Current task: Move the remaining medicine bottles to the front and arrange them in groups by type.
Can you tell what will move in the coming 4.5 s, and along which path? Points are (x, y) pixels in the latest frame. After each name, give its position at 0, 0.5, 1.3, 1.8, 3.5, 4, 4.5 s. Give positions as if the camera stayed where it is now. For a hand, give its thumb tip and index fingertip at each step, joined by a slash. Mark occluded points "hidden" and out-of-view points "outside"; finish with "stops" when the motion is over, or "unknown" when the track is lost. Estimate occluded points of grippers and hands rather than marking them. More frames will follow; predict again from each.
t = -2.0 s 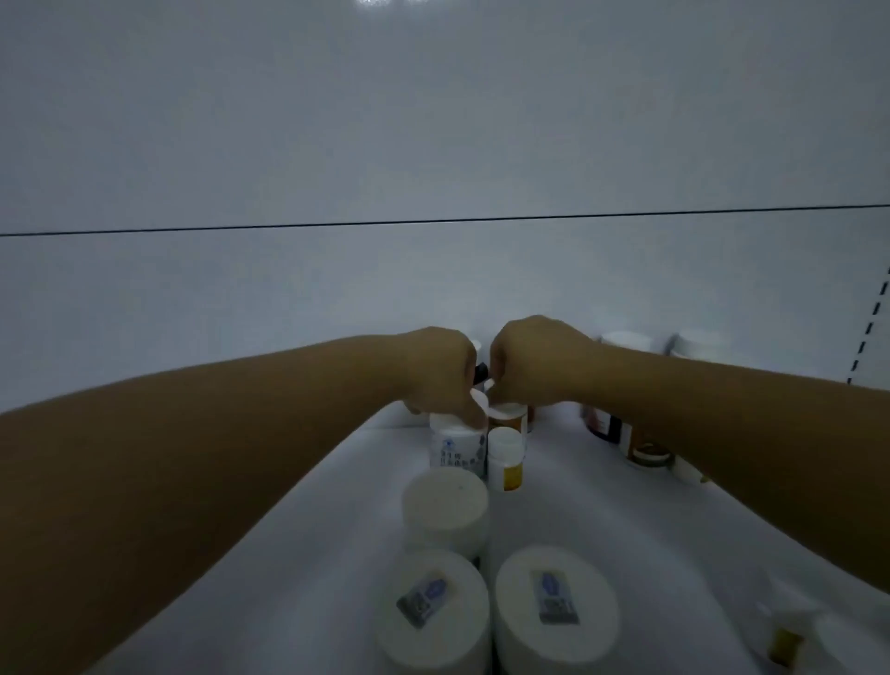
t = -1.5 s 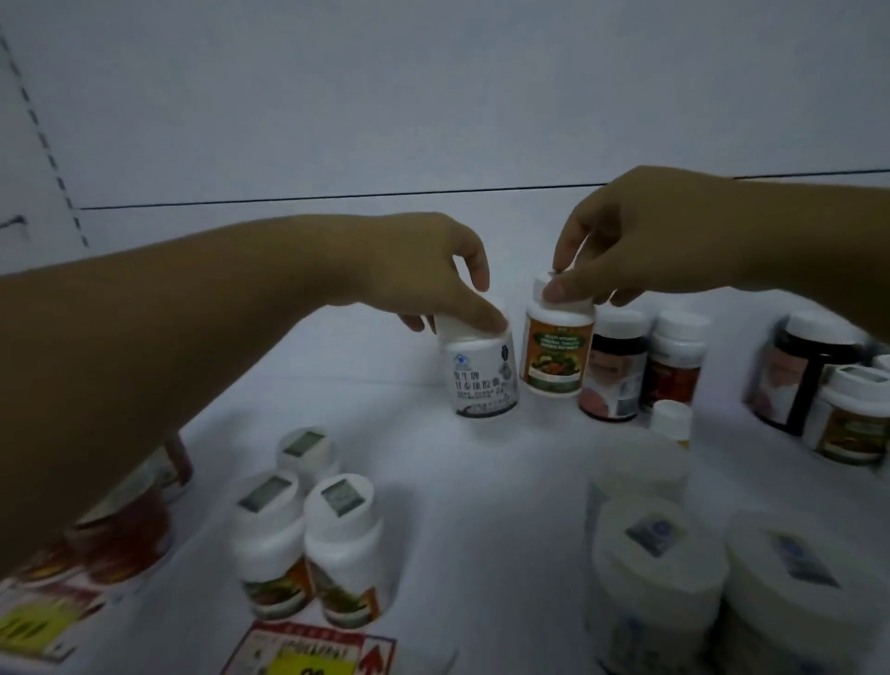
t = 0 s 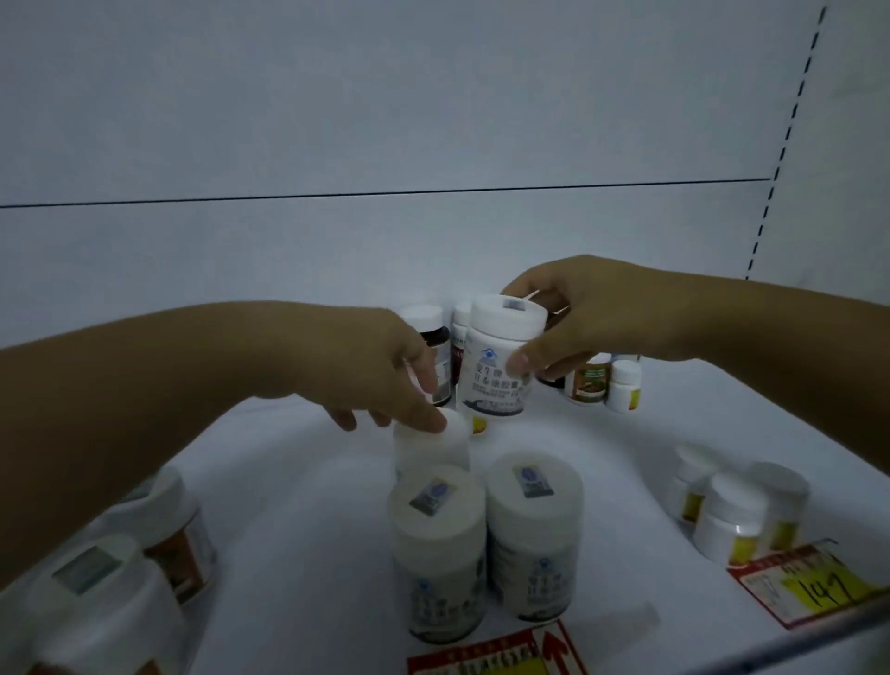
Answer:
white jar with blue logo: (499, 355) (508, 435) stops
white bottle with red label: (460, 338) (460, 338) (460, 323) outside outside outside outside
dark bottle with pink label: (428, 351) (428, 351) (409, 329) outside outside hidden hidden
left hand: (444, 425)/(438, 400) (448, 443)/(444, 412) (422, 293)/(400, 273) outside outside unknown
right hand: (514, 368)/(494, 323) (541, 464)/(486, 429) (436, 294)/(451, 277) outside outside (19, 374)/(50, 358) (617, 346)/(604, 341)

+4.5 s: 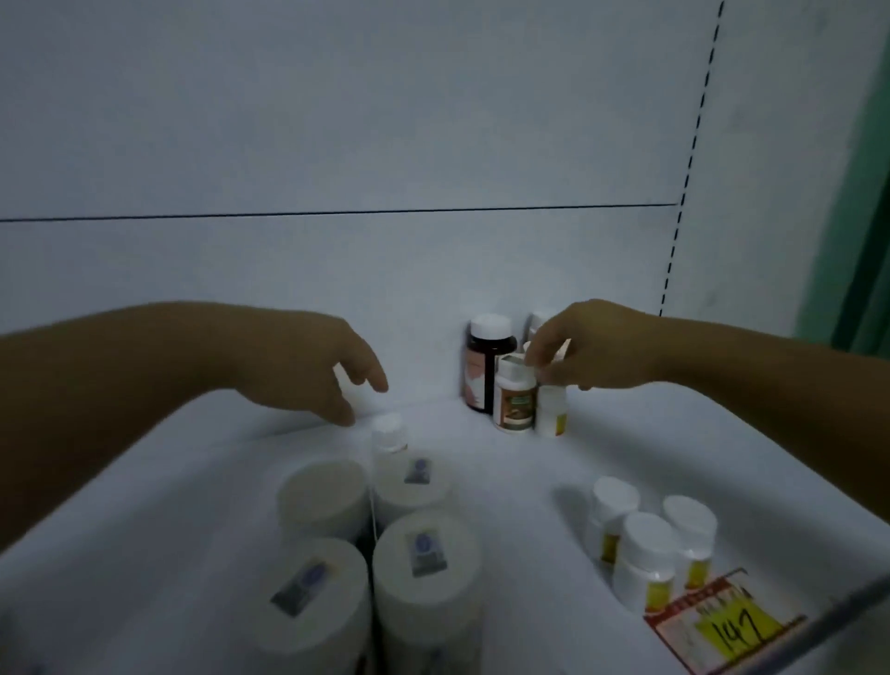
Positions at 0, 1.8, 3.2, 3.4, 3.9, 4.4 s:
white jar with blue logo: (546, 365) (546, 365) (330, 440) (324, 450) (294, 469) (313, 448)
white bottle with orange-green label: (515, 392) (515, 392) (185, 431) (95, 434) outside hidden
left hand: (356, 427)/(380, 392) (524, 422)/(564, 404) (194, 385)/(195, 373) (96, 391)/(98, 373) outside (254, 383)/(243, 382)
right hand: (538, 374)/(525, 370) (592, 417)/(596, 420) (332, 447)/(308, 412) (327, 441)/(317, 433) (300, 434)/(295, 446) (374, 344)/(360, 351)

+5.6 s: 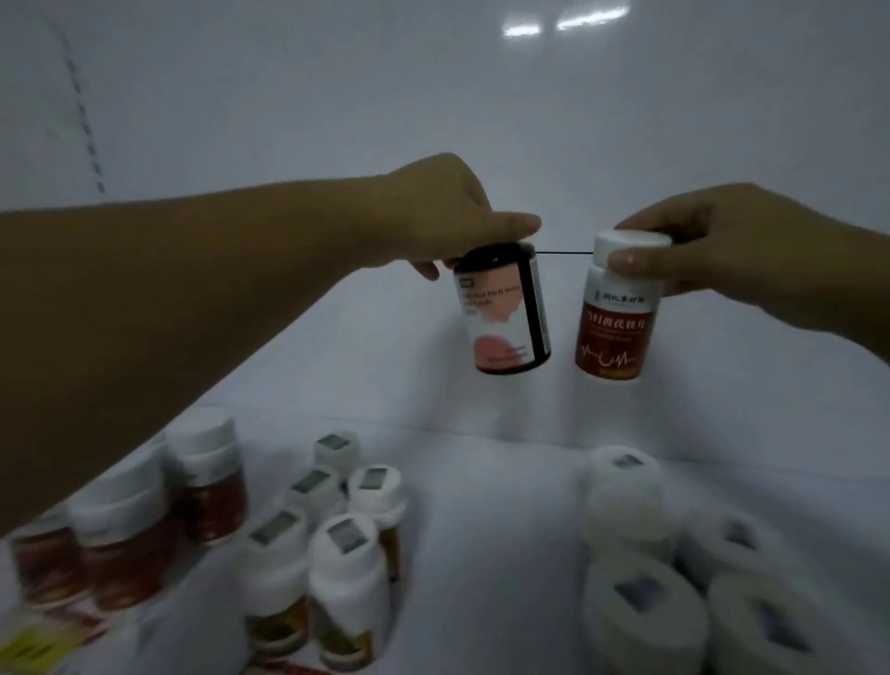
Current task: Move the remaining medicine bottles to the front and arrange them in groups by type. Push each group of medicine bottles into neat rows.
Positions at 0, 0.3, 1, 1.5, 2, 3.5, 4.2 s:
white bottle with red label: (620, 306) (252, 300) (93, 331) (163, 400) (191, 404) stops
dark bottle with pink label: (502, 303) (153, 303) (45, 335) (66, 386) (62, 380) (62, 380) (42, 375)
left hand: (534, 216)/(492, 249) (171, 222)/(179, 238) (67, 298)/(64, 289) (81, 383)/(87, 367) outside/(41, 333) outside outside
right hand: (620, 260)/(604, 244) (244, 266)/(261, 244) (86, 304)/(110, 291) (154, 371)/(173, 350) (148, 365)/(193, 355) outside (23, 363)/(49, 368)

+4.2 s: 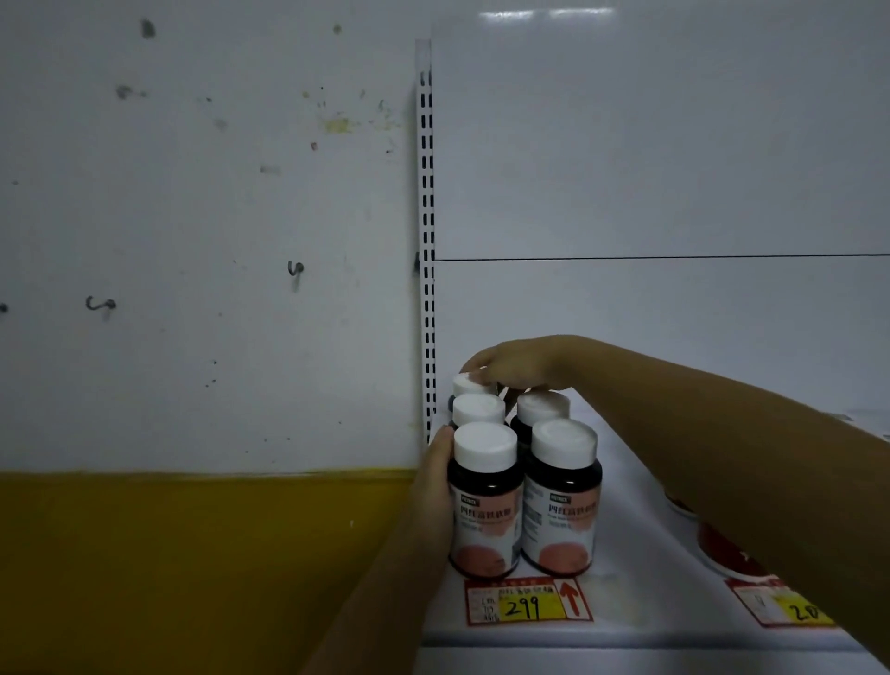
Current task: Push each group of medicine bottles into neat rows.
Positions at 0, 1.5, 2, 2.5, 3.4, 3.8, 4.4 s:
white bottle with orange-green label: (824, 435) (824, 435) (824, 435) (824, 435) (875, 424) (859, 425) (839, 426)
white bottle with orange-green label: (879, 463) (879, 463) (879, 463) (879, 463) outside outside outside
white bottle with red label: hidden (759, 417) (760, 437) stops
right hand: (471, 376)/(460, 382) (835, 377)/(770, 377) (667, 382)/(661, 401) outside/(883, 268) outside outside outside

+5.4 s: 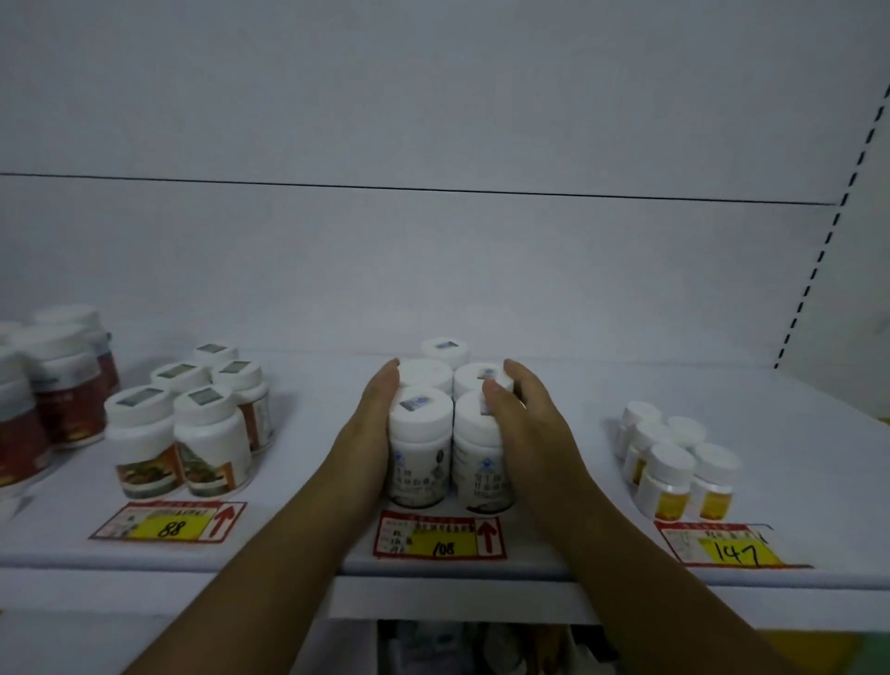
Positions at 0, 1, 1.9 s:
small white bottle with yellow label: (683, 434) hidden (705, 432)
left hand: (396, 364)/(444, 375) (348, 344)/(366, 324) (686, 478)/(630, 379)
right hand: (488, 378)/(498, 348) (459, 298)/(464, 305) (706, 492)/(675, 411)

